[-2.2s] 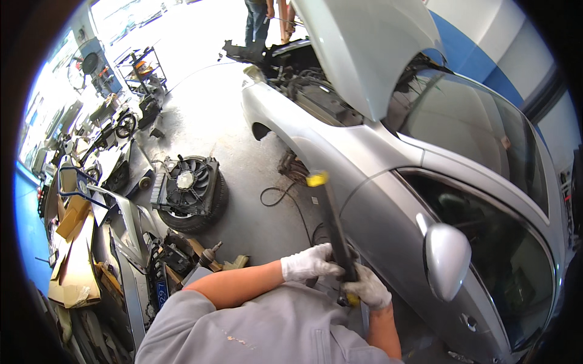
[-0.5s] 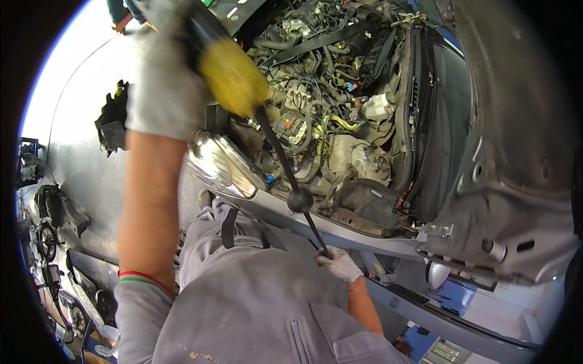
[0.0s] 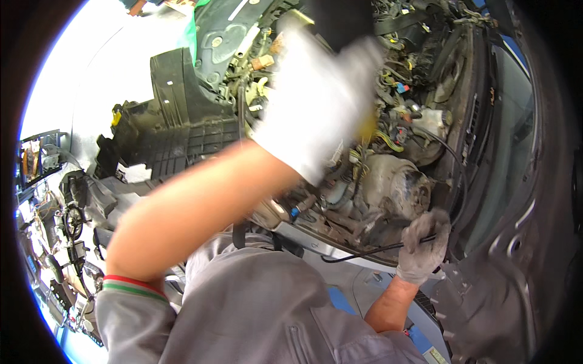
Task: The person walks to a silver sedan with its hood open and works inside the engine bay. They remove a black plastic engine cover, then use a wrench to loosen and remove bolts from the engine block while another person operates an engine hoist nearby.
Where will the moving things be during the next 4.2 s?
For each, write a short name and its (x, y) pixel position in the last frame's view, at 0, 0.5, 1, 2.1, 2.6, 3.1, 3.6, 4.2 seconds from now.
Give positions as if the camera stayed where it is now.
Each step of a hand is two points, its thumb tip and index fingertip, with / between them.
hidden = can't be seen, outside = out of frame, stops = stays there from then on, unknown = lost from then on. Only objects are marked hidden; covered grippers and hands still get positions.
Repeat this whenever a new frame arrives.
black and yellow corded work light: (346, 41) (419, 75) (476, 87) (460, 75) (465, 74) (477, 74) (488, 83) (475, 76)
left hand: (372, 68)/(347, 48) (407, 114)/(401, 106) (267, 5)/outside (253, 17)/outside (250, 17)/outside (247, 18)/outside (253, 20)/outside (257, 18)/outside
right hand: (447, 229)/(437, 218) (412, 152)/(440, 119) (483, 136)/(498, 113) (465, 110)/(479, 97) (463, 111)/(478, 95) (466, 106)/(487, 106) (474, 108)/(489, 110) (468, 112)/(484, 106)

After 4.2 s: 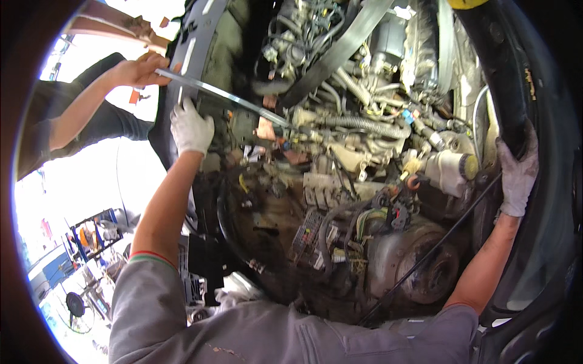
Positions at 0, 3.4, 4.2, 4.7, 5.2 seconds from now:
black and yellow corded work light: (499, 68) (516, 100) (488, 67) (492, 64) (501, 79)
left hand: (203, 116)/(187, 101) (328, 156)/(329, 164) (326, 162)/(325, 168) stops
right hand: (501, 139)/(524, 119) (502, 134)/(516, 111) (498, 136)/(515, 113) (495, 133)/(517, 110) (500, 133)/(520, 114)

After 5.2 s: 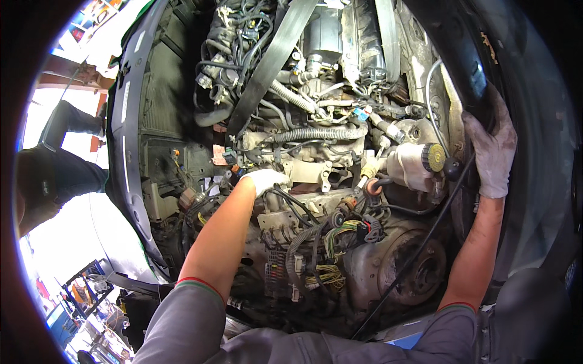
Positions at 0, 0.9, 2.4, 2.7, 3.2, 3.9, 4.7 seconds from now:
black and yellow corded work light: (455, 50) (472, 40) (453, 51) (447, 51) (440, 52) (435, 47) (436, 44)
left hand: (287, 182)/(288, 186) (292, 181)/(292, 183) (306, 177)/(309, 181) (303, 178)/(307, 182) (295, 179)/(297, 182) stops
right hand: (465, 111)/(485, 84) (473, 116)/(499, 95) (466, 116)/(491, 94) (463, 115)/(487, 92) (460, 113)/(482, 88) stops

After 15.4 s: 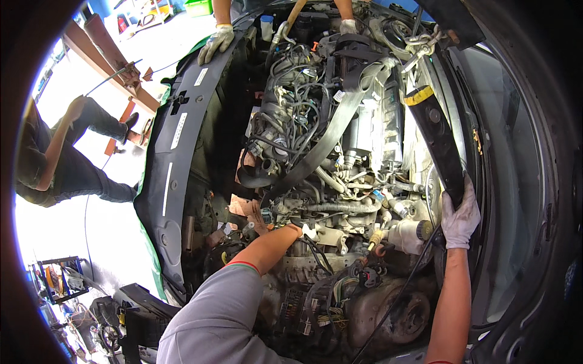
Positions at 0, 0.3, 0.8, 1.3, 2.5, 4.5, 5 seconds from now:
black and yellow corded work light: (439, 141) (442, 141) (460, 155) (469, 146) (464, 139) (471, 168) hidden
left hand: (305, 241)/(306, 241) (303, 241)/(303, 242) (307, 243)/(308, 243) (320, 253)/(322, 247) (324, 249)/(327, 244) (320, 248)/(333, 242) (325, 250)/(344, 239)
right hand: (447, 194)/(467, 176) (448, 192)/(470, 177) (463, 191)/(475, 174) (464, 195)/(476, 180) (462, 195)/(480, 179) (479, 202)/(472, 186) unknown

